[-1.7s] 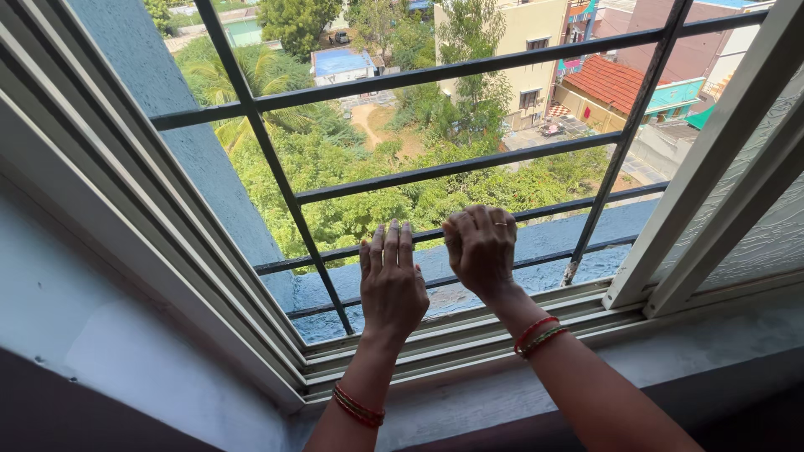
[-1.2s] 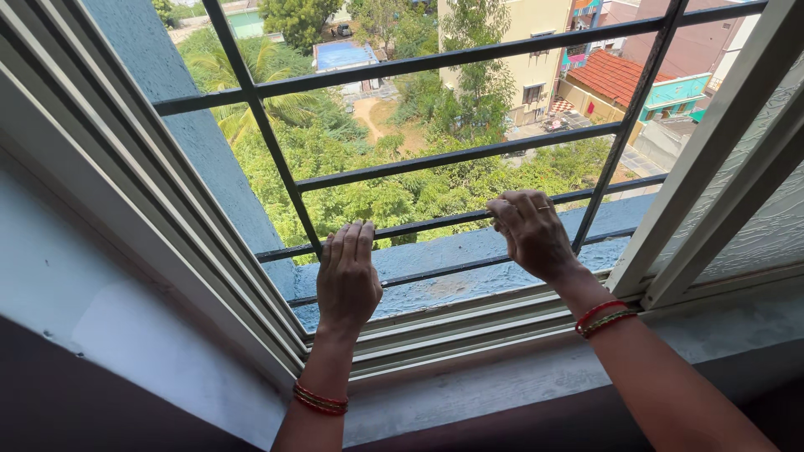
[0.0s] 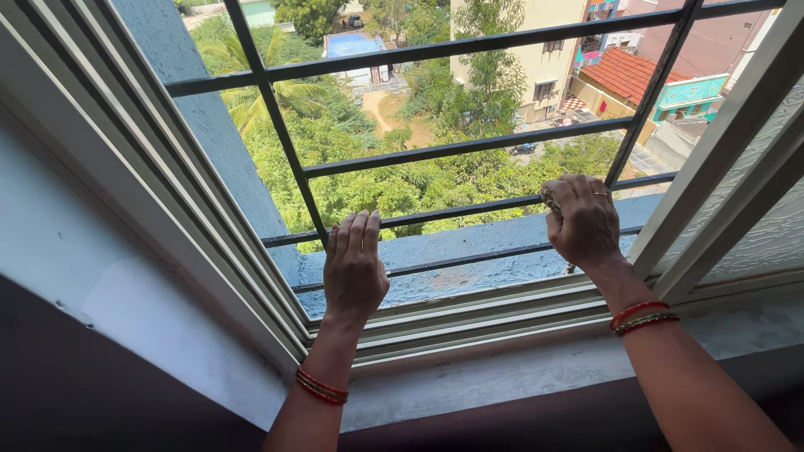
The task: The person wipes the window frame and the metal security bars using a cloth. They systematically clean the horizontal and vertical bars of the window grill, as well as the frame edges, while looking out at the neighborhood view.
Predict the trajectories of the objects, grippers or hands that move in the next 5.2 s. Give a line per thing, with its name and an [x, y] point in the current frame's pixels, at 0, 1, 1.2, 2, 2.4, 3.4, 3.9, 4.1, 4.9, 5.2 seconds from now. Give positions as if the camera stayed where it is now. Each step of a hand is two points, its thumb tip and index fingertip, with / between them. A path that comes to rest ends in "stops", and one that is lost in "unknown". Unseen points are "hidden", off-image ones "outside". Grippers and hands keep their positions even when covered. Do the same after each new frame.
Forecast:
crumpled beige cloth: [553, 202] [553, 232] [512, 251] [527, 252] [538, 252] [567, 254] [534, 293] [486, 303] [560, 286] [465, 306]
left hand: [369, 249]/[374, 211] [391, 293]/[365, 252] [396, 308]/[379, 269] [381, 307]/[375, 270] [435, 302]/[434, 257] [439, 299]/[432, 254] [439, 320]/[422, 274] [417, 339]/[400, 309] [417, 337]/[406, 307] [420, 335]/[408, 306]
right hand: [548, 211]/[544, 187] [555, 237]/[547, 212] [511, 267]/[504, 240] [521, 252]/[520, 243] [445, 274]/[443, 255] [559, 268]/[558, 247] [520, 298]/[539, 276] [474, 308]/[496, 290] [559, 292]/[564, 273] [459, 317]/[469, 301]

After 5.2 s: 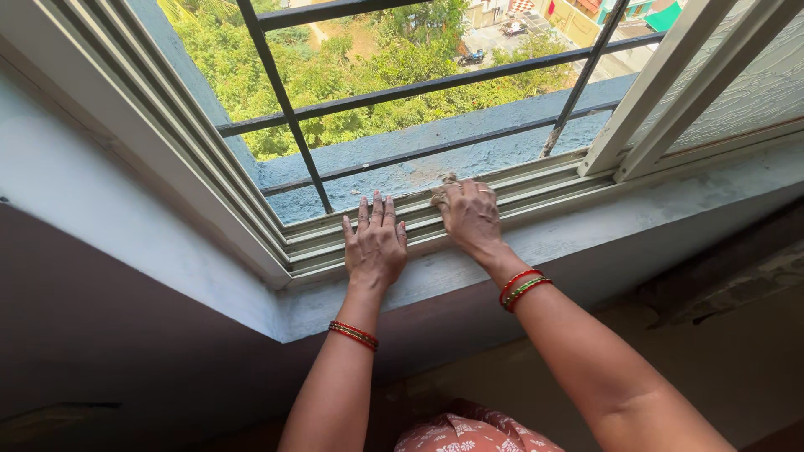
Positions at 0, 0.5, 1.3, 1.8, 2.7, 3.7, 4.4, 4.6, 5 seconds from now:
crumpled beige cloth: [443, 195] [544, 190] [513, 197] [524, 200] [406, 232] [210, 175] [194, 89] [141, 84] [241, 203]
left hand: [401, 222]/[388, 197] [400, 229]/[388, 205] [410, 233]/[392, 214] [368, 286]/[316, 256] [358, 334]/[302, 285] [258, 281]/[215, 235] [178, 191]/[104, 101] [149, 153]/[46, 58] [154, 91]/outside
right hand: [438, 205]/[447, 189] [548, 192]/[544, 175] [515, 202]/[510, 194] [515, 208]/[526, 190] [404, 241]/[400, 226] [233, 197]/[203, 152] [220, 119]/[183, 60] [173, 142]/[132, 67] [257, 213]/[221, 174]

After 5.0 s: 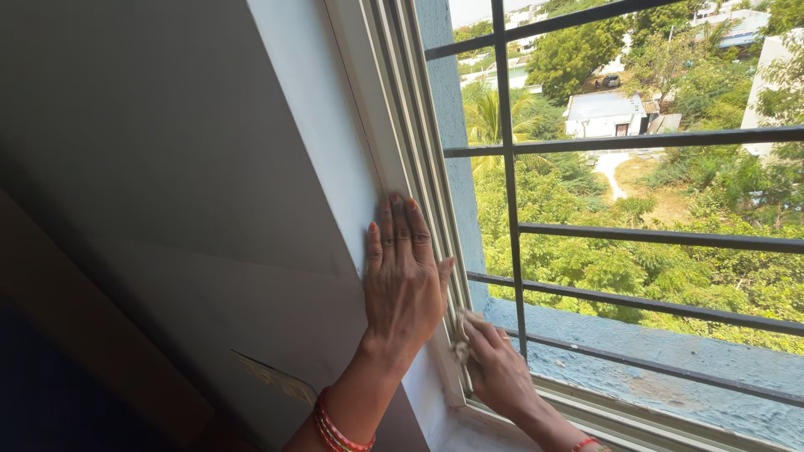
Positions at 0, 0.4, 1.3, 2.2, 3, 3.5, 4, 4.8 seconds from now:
crumpled beige cloth: [464, 342] [447, 158] [457, 202] [465, 188] [465, 125] [499, 68] [713, 46] [792, 130]
left hand: [452, 258]/[409, 203] [487, 233]/[408, 139] [462, 208]/[390, 93] [457, 144]/[390, 22] [466, 112]/outside [472, 116]/outside [485, 127]/[408, 6] [609, 264]/[547, 174]
right hand: [471, 356]/[460, 314] [452, 196]/[452, 146] [462, 225]/[465, 186] [472, 208]/[476, 202] [466, 132]/[474, 136] [500, 84]/[500, 55] [690, 59]/[700, 60] [764, 148]/[778, 126]

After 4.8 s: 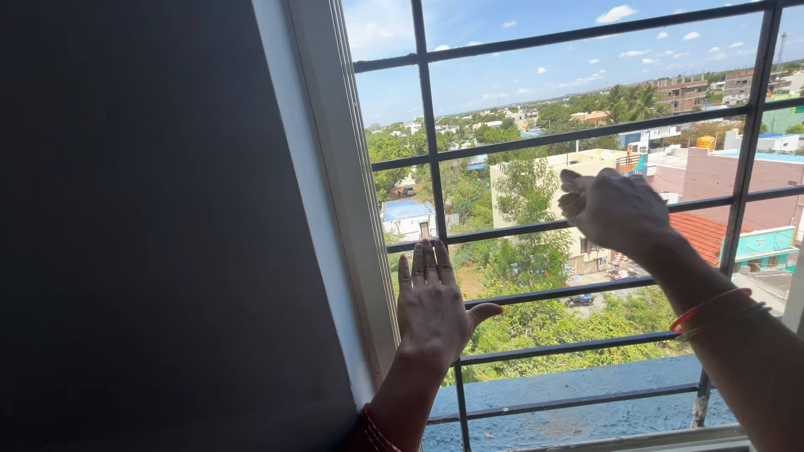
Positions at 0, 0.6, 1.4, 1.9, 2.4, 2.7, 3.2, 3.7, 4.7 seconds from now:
crumpled beige cloth: [573, 196] [404, 217] [489, 315] [485, 371] [486, 381] [511, 344] [623, 320] [616, 266] [687, 250]
left hand: [502, 307]/[435, 243] [509, 348]/[437, 282] outside/[443, 371] outside/[439, 366] outside/[454, 357] [539, 444]/[468, 351] [547, 421]/[492, 348] [548, 339]/[501, 278] [539, 313]/[512, 278]
right hand: [564, 208]/[564, 194] [418, 226]/[399, 214] [449, 359]/[448, 358] [460, 407]/[450, 388] [497, 395]/[486, 381] [483, 364]/[475, 345] [629, 339]/[614, 313] [618, 274]/[602, 250] [680, 260]/[676, 251]

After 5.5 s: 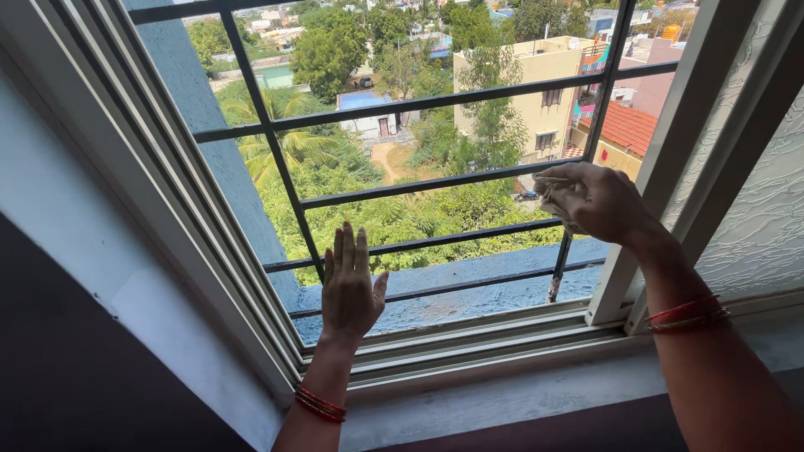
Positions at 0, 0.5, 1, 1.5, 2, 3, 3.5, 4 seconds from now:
crumpled beige cloth: [553, 191] [449, 236] [504, 220] [503, 266] [496, 268] [399, 298] [502, 276] [431, 288]
left hand: [387, 273]/[358, 229] [415, 275]/[405, 234] [363, 275]/[361, 240] [369, 290]/[363, 248] [362, 289]/[361, 250] [369, 337]/[366, 298] [379, 335]/[370, 296] [411, 329]/[416, 290]
right hand: [552, 194]/[545, 181] [419, 254]/[416, 232] [499, 229]/[491, 211] [437, 251]/[434, 231] [449, 265]/[430, 239] [393, 316]/[389, 298] [495, 286]/[493, 271] [432, 309]/[426, 286]

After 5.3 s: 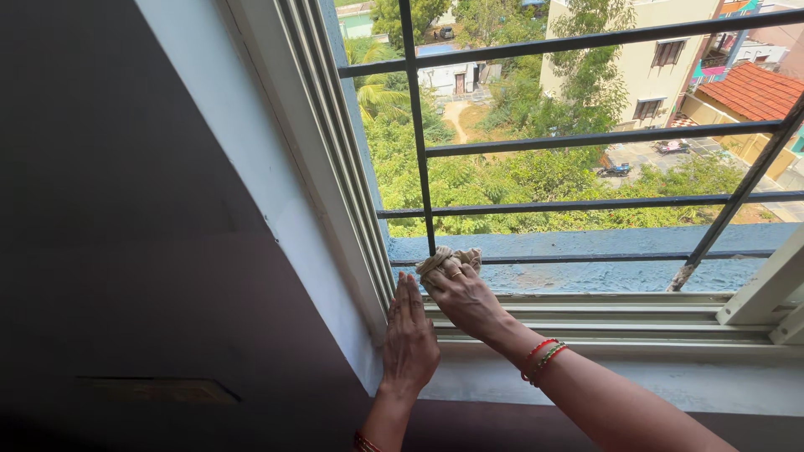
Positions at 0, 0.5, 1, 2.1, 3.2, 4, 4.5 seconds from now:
crumpled beige cloth: [447, 262] [419, 158] [440, 180] [452, 120] [453, 45] outside outside
left hand: [425, 319]/[407, 278] [450, 296]/[412, 250] [415, 257]/[398, 203] [414, 149]/[393, 38] [470, 129]/outside [487, 66]/outside [510, 38]/outside
right hand: [441, 295]/[427, 279] [419, 177]/[411, 145] [429, 219]/[414, 192] [415, 179]/[412, 130] [430, 5]/[427, 8] outside outside

